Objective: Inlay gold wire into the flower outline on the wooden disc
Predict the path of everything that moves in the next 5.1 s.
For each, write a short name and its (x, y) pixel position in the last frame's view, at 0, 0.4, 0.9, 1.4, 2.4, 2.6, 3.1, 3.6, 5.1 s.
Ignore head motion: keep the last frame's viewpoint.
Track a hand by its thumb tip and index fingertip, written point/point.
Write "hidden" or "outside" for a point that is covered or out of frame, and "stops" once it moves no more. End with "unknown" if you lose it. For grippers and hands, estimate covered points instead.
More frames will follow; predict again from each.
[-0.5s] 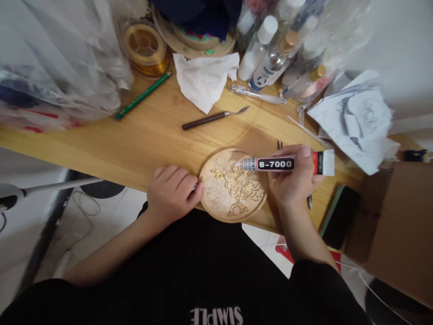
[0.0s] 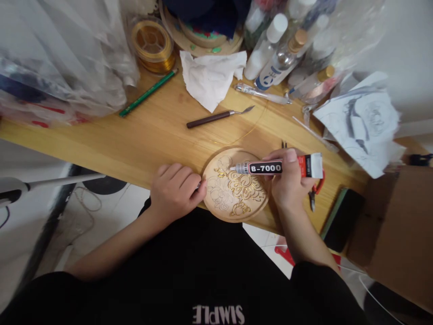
B-7000 glue tube: (277, 167) (281, 166) (283, 165) (283, 166) (283, 168) (284, 167) (280, 169) (285, 168) (315, 152)
left hand: (205, 177)/(195, 189) (205, 177)/(196, 189) (205, 177)/(195, 189) (204, 178)/(195, 189) (205, 177)/(195, 189) (205, 178)/(195, 189) (205, 178)/(195, 188) (205, 178)/(195, 188) (339, 152)/(347, 145)
right hand: (290, 150)/(266, 161) (295, 149)/(270, 161) (299, 146)/(274, 159) (296, 148)/(272, 161) (296, 151)/(272, 162) (296, 150)/(271, 162) (289, 152)/(267, 162) (298, 149)/(275, 162) (350, 123)/(337, 147)

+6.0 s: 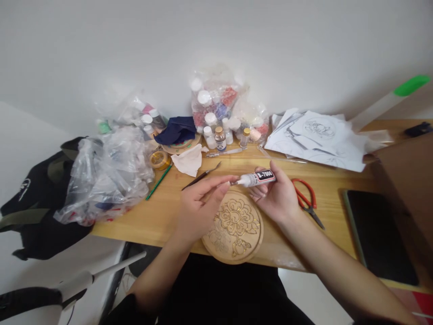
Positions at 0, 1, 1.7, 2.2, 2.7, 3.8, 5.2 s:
B-7000 glue tube: (260, 177) (271, 166) stops
small white glue cap: (231, 183) hidden (237, 166) stops
thin gold wire piece: hidden hidden hidden hidden hidden (215, 226) (227, 212)
left hand: (228, 184)/(236, 177) (253, 166)/(257, 163) (209, 190)/(210, 193) (167, 210)/(178, 207) (184, 266)/(194, 255) (203, 225)/(214, 221) (210, 231)/(213, 204)
right hand: (270, 153)/(260, 172) (352, 137)/(331, 146) (249, 166)/(246, 172) (208, 171)/(209, 163) unknown

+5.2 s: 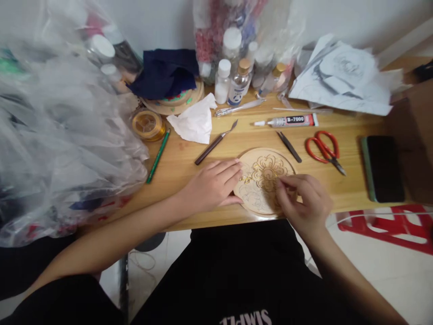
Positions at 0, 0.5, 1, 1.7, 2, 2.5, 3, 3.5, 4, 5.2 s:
black tweezers: (290, 147) (290, 147) (290, 147) (290, 147) (290, 147) (290, 147) (290, 147) (287, 137) outside (275, 180)
thin gold wire piece: (264, 177) (257, 180) (256, 179) (256, 180) (257, 181) (256, 181) (273, 170) (272, 185) (274, 185) hidden
left hand: (246, 201)/(242, 172) (244, 191)/(242, 173) (241, 191)/(242, 174) (241, 191)/(242, 176) (241, 190)/(242, 178) (242, 191)/(242, 178) (242, 202)/(243, 177) (244, 200)/(243, 177) (246, 199)/(243, 176) (245, 195)/(242, 174)
right hand: (279, 182)/(279, 182) (269, 187)/(269, 187) (270, 185)/(267, 187) (268, 187)/(267, 188) (268, 188)/(267, 189) (268, 189)/(267, 190) (307, 165)/(305, 164) (288, 142)/(277, 132) (400, 144)/(380, 135) (257, 179)/(254, 175)

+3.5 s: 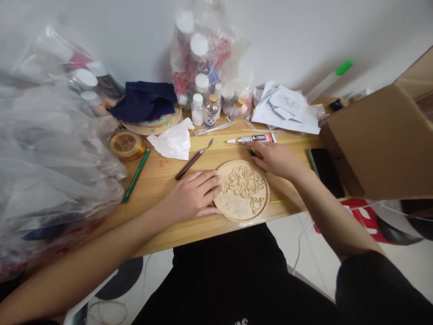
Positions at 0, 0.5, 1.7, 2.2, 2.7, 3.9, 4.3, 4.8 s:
black tweezers: (254, 153) (326, 163) (242, 185) (241, 188) (240, 195) (242, 194) (243, 195) (244, 192)
right hand: (254, 157)/(245, 149) (308, 155)/(297, 149) (231, 189)/(228, 186) (230, 191)/(225, 188) (230, 195)/(224, 190) (231, 194)/(228, 190) stops

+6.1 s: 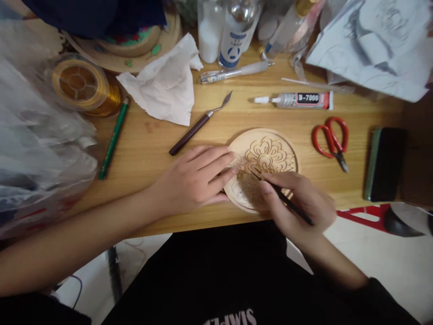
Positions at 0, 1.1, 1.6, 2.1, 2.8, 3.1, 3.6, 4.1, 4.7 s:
round wooden disc with flower outline: (261, 170) (261, 161) stops
black tweezers: (284, 198) (265, 198) (264, 199) (258, 200) (260, 197) (263, 196) (265, 195) (270, 192) (273, 194)
left hand: (232, 196)/(233, 172) (244, 196)/(238, 172) (242, 194)/(238, 172) (241, 191)/(240, 172) (240, 193)/(238, 172) (241, 192)/(238, 173) (243, 193)/(237, 172) (244, 196)/(238, 171) (245, 198)/(238, 173)
right hand: (259, 187)/(263, 178) (248, 185)/(258, 168) (246, 186)/(255, 170) (244, 183)/(248, 166) (245, 181)/(247, 164) (246, 181)/(247, 163) (248, 184)/(240, 173) (250, 183)/(250, 172) (253, 182)/(254, 167)

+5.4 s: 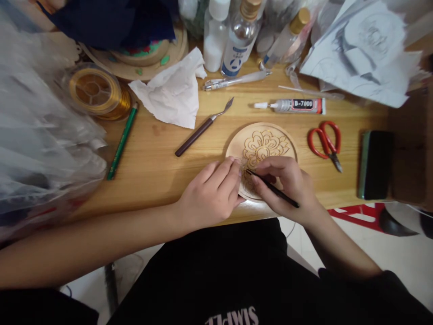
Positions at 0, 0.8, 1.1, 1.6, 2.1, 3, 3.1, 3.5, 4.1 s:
black tweezers: (273, 188) (275, 184) (276, 183) (274, 181) (278, 180) (275, 182) (275, 182) (276, 182) (288, 181)
right hand: (253, 180)/(257, 169) (255, 178)/(254, 173) (255, 178)/(259, 167) (255, 176)/(259, 165) (256, 175)/(257, 171) (255, 177)/(258, 176) (255, 177)/(258, 176) (256, 177)/(257, 177) (263, 176)/(270, 159)

